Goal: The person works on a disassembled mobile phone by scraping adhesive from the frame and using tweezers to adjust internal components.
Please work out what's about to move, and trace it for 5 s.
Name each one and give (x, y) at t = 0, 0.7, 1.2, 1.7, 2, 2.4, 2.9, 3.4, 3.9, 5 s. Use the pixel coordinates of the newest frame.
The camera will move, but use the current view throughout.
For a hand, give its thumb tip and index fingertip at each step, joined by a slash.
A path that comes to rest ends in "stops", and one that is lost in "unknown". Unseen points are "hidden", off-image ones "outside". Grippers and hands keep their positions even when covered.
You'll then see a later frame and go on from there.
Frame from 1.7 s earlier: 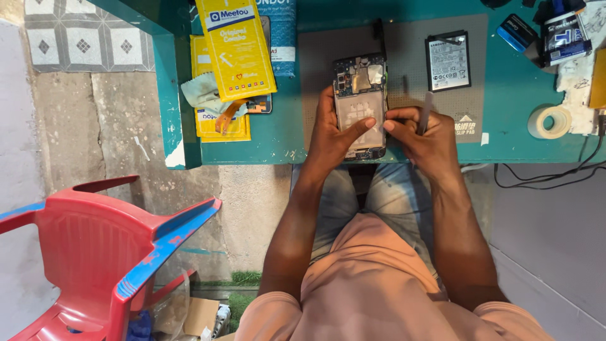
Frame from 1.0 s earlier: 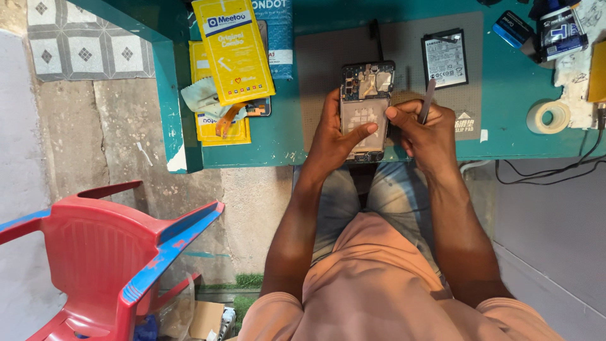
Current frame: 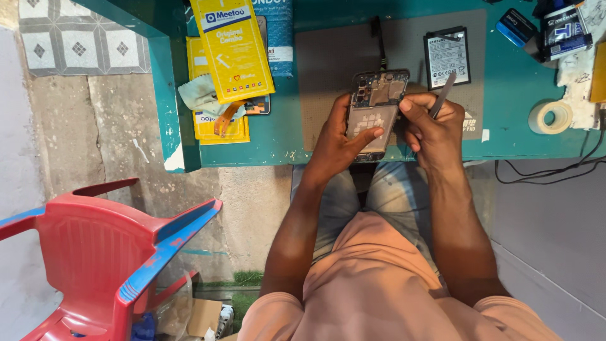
metal tweezers: (437, 105) (434, 107) (455, 117) (465, 119) (463, 124) (454, 126) (453, 125) (467, 127) (416, 102) (404, 82)
left hand: (381, 131)/(365, 96) (397, 127)/(368, 89) (394, 124)/(374, 93) stops
right hand: (405, 102)/(401, 104) (399, 105)/(399, 107) (465, 91)/(423, 106) (471, 108)/(453, 106) (457, 121)/(454, 104) (439, 123)/(450, 111) (440, 121)/(449, 109) (454, 121)/(462, 108) (420, 97)/(442, 73) (400, 103)/(405, 92)

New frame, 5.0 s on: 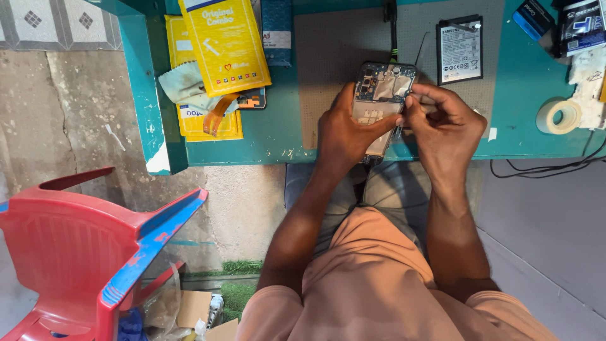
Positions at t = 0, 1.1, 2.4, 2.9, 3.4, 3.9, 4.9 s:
disassembled phone: (382, 108) (381, 109) (379, 119) (380, 135) (383, 136) (391, 148) (394, 148)
left hand: (402, 119)/(374, 93) (403, 122)/(375, 96) (400, 120)/(373, 93) (405, 138)/(375, 106) (408, 148)/(378, 108) (412, 154)/(381, 128) (410, 159)/(382, 134)
right hand: (409, 98)/(415, 85) (409, 99)/(415, 85) (410, 114)/(420, 98) (413, 134)/(427, 120) (415, 143)/(431, 130) (416, 150)/(434, 138) (415, 152)/(435, 137)

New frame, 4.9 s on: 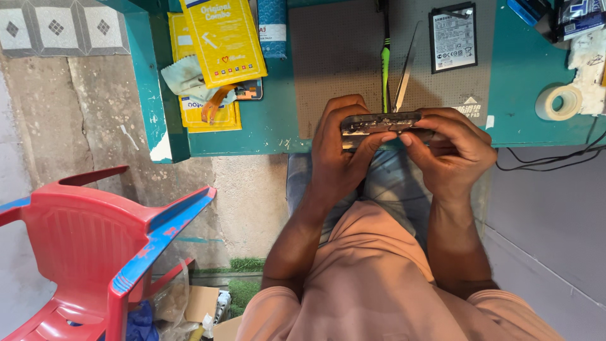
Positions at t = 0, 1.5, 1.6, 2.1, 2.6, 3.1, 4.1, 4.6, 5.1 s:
disassembled phone: (380, 129) (362, 119) (356, 116) (355, 79) (372, 98) stops
green and black toothbrush: (385, 57) (385, 57) (385, 57) (427, 35) (442, 30) stops
phone battery with white label: (454, 38) (454, 38) (454, 38) (454, 38) (474, 13) stops
left hand: (392, 137)/(365, 113) (375, 107)/(353, 95) (368, 102)/(347, 89) (335, 67)/(329, 61) (350, 100)/(341, 95) (357, 99)/(345, 87) stops
right hand: (402, 134)/(419, 118) (393, 99)/(395, 84) (385, 93)/(385, 76) (423, 75)/(421, 61) (450, 72)/(443, 52) (377, 64)/(373, 56) (374, 70)/(369, 63) stops

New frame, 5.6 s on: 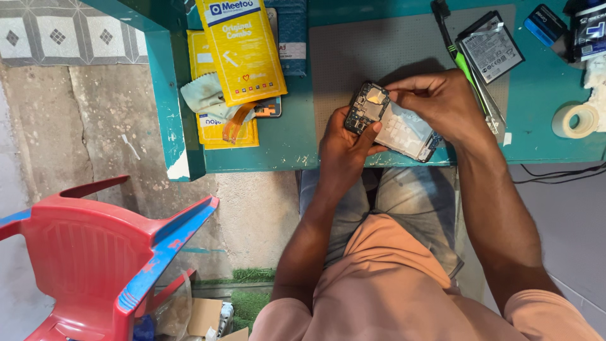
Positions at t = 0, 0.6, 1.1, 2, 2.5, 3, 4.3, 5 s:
left hand: (376, 124)/(365, 108) (378, 124)/(366, 110) (378, 124)/(366, 110) (377, 125)/(366, 110) (377, 125)/(366, 110) (378, 125)/(367, 107) (387, 104)/(370, 92) (385, 106)/(373, 93)

